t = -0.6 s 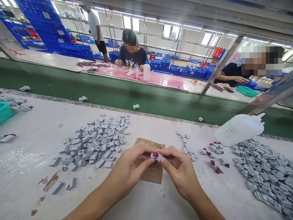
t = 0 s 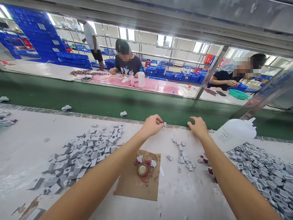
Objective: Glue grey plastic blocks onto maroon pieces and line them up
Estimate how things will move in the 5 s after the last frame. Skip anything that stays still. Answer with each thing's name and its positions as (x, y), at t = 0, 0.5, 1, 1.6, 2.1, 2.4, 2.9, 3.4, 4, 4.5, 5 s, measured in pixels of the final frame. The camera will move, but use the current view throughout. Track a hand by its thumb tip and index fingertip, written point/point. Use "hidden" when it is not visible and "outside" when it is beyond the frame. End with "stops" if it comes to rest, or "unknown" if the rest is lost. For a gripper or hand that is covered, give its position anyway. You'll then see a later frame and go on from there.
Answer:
maroon and grey plastic piece: (164, 124) (169, 120) (131, 119) stops
grey plastic block: (165, 125) (170, 120) (78, 122) stops
maroon and grey plastic piece: (195, 142) (181, 153) (185, 189) (154, 186) (137, 185) (136, 185) (145, 181) (149, 192) (164, 126) (167, 120) (157, 123)
grey plastic block: hidden hidden hidden (121, 185) (117, 199) (117, 198) (129, 189) (143, 190) (162, 125) (164, 120) (154, 124)
maroon and grey plastic piece: hidden hidden (215, 130) (215, 130) (215, 130) (215, 130) (215, 130) (215, 130) (185, 121) (184, 132) (182, 193)
left hand: (165, 124)/(163, 122) (168, 121)/(164, 117) (112, 144)/(117, 144) (132, 160)/(135, 163) (128, 182)/(135, 182) (129, 186)/(136, 185) (151, 172)/(152, 169) (151, 173)/(155, 171) (164, 125)/(163, 123) (167, 125)/(163, 121) (120, 146)/(122, 145)
right hand: (186, 119)/(188, 117) (180, 155)/(178, 154) (182, 189)/(180, 184) (156, 173)/(152, 169) (151, 172)/(144, 170) (151, 172)/(146, 170) (158, 169)/(154, 165) (155, 174)/(150, 169) (178, 123)/(178, 118) (183, 133)/(181, 132) (180, 190)/(181, 190)

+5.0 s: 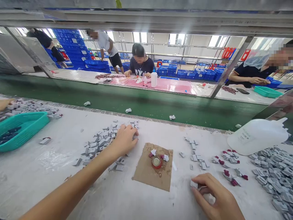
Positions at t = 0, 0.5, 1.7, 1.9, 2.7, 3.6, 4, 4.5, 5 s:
maroon and grey plastic piece: (194, 184) (195, 185) (159, 165) (160, 165) (169, 162) (182, 163) (202, 158) (210, 138) (169, 115)
grey plastic block: hidden (145, 164) (147, 174) (147, 170) (161, 162) (170, 160) (184, 156) (195, 143) (165, 118)
left hand: (137, 138)/(138, 138) (146, 159)/(145, 165) (145, 176)/(149, 176) (147, 172)/(150, 170) (165, 163)/(166, 161) (173, 163)/(174, 161) (187, 160)/(185, 160) (196, 149)/(194, 151) (170, 119)/(169, 121)
right hand: (192, 183)/(193, 184) (195, 186)/(193, 184) (164, 165)/(158, 162) (164, 166)/(158, 163) (169, 163)/(166, 159) (177, 165)/(175, 163) (190, 163)/(187, 162) (199, 150)/(194, 152) (180, 120)/(177, 116)

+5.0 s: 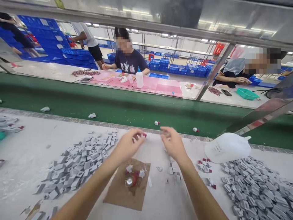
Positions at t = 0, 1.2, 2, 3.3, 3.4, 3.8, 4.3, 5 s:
maroon and grey plastic piece: (144, 135) (82, 121) stops
grey plastic block: (142, 136) (79, 122) stops
maroon and grey plastic piece: (157, 123) (169, 140) (156, 185) (126, 177) (125, 175) (123, 173) (120, 171) (136, 121)
grey plastic block: hidden hidden (103, 192) (109, 179) (112, 176) (119, 173) (118, 172) (136, 121)
maroon and grey plastic piece: hidden (164, 136) (164, 136) (164, 136) (164, 136) (164, 136) (164, 136) (168, 125)
left hand: (147, 137)/(147, 138) (111, 148)/(117, 144) (107, 200)/(112, 192) (122, 185)/(125, 181) (124, 182)/(127, 177) (132, 177)/(135, 174) (131, 177)/(135, 173) (141, 122)/(139, 121)
right hand: (159, 134)/(157, 129) (170, 140)/(171, 143) (165, 191)/(158, 185) (139, 181)/(137, 179) (139, 179)/(138, 176) (137, 178)/(136, 175) (135, 178)/(129, 177) (162, 123)/(164, 121)

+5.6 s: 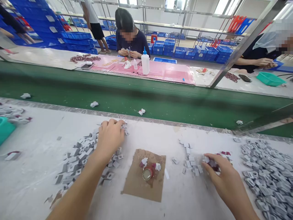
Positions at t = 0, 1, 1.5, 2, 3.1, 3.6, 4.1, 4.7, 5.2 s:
maroon and grey plastic piece: (206, 160) (184, 196) (170, 193) (139, 187) (141, 188) (154, 174) (162, 112) (114, 106) (114, 106)
grey plastic block: hidden (136, 179) (131, 182) (123, 184) (137, 187) (151, 173) (165, 113) (111, 107) (111, 107)
maroon and grey plastic piece: (239, 122) (239, 122) (239, 122) (239, 122) (239, 122) (239, 122) (185, 114) (180, 150) (178, 185)
left hand: (122, 128)/(124, 124) (136, 175)/(134, 169) (137, 178)/(135, 171) (136, 178)/(136, 172) (154, 173)/(157, 167) (158, 166)/(163, 164) (165, 112)/(162, 110) (145, 134)/(145, 127) (124, 153)/(126, 147)
right hand: (206, 161)/(204, 157) (190, 197)/(185, 196) (181, 195)/(174, 190) (158, 182)/(149, 180) (159, 175)/(157, 171) (162, 167)/(158, 165) (181, 110)/(182, 107) (182, 149)/(181, 147) (177, 185)/(175, 182)

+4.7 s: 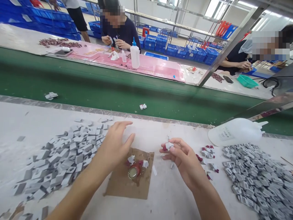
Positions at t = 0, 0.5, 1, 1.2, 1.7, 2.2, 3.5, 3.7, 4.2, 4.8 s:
maroon and grey plastic piece: (168, 147) (165, 182) (165, 181) (152, 181) (133, 181) (132, 182) (151, 137) (153, 116) (150, 112) (150, 112)
grey plastic block: hidden hidden hidden (111, 169) (115, 182) (115, 180) (150, 139) (156, 116) (147, 113) (147, 113)
maroon and grey plastic piece: hidden hidden hidden hidden hidden hidden hidden hidden (197, 156) (163, 187)
left hand: (132, 131)/(132, 124) (107, 153)/(110, 146) unknown
right hand: (170, 146)/(169, 143) (164, 182)/(163, 179) (169, 185)/(165, 183) (159, 182)/(154, 182) (144, 181)/(135, 180) (143, 179)/(138, 177) (182, 149)/(178, 144) (201, 153)/(196, 149) (193, 159)/(192, 157) (162, 188)/(157, 188)

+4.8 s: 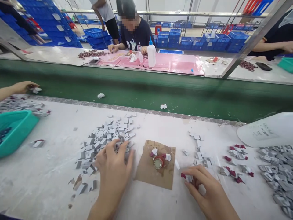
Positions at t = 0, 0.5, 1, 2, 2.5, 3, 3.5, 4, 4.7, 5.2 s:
maroon and grey plastic piece: (187, 177) (185, 172) (165, 167) (173, 159) (175, 159) (184, 157) (178, 107) (175, 104) stops
grey plastic block: hidden (141, 165) (146, 173) (161, 159) (167, 157) (177, 155) (180, 108) (172, 105) stops
maroon and grey plastic piece: hidden hidden hidden (235, 118) (235, 118) (235, 118) (217, 112) (202, 129) (174, 194) (174, 203)
left hand: (129, 149)/(128, 144) (140, 167)/(142, 165) (146, 176)/(149, 174) (163, 162)/(164, 157) (170, 160)/(170, 154) (179, 156)/(180, 156) (181, 105)/(177, 104) (186, 122)/(188, 123) (183, 182)/(182, 195) (162, 186)/(161, 199)
right hand: (186, 178)/(181, 178) (189, 177)/(183, 172) (170, 169)/(164, 166) (176, 160)/(173, 156) (177, 160)/(174, 156) (181, 160)/(177, 156) (213, 107)/(216, 105) (192, 133)/(198, 130) (181, 181)/(174, 187) (183, 198)/(179, 197)

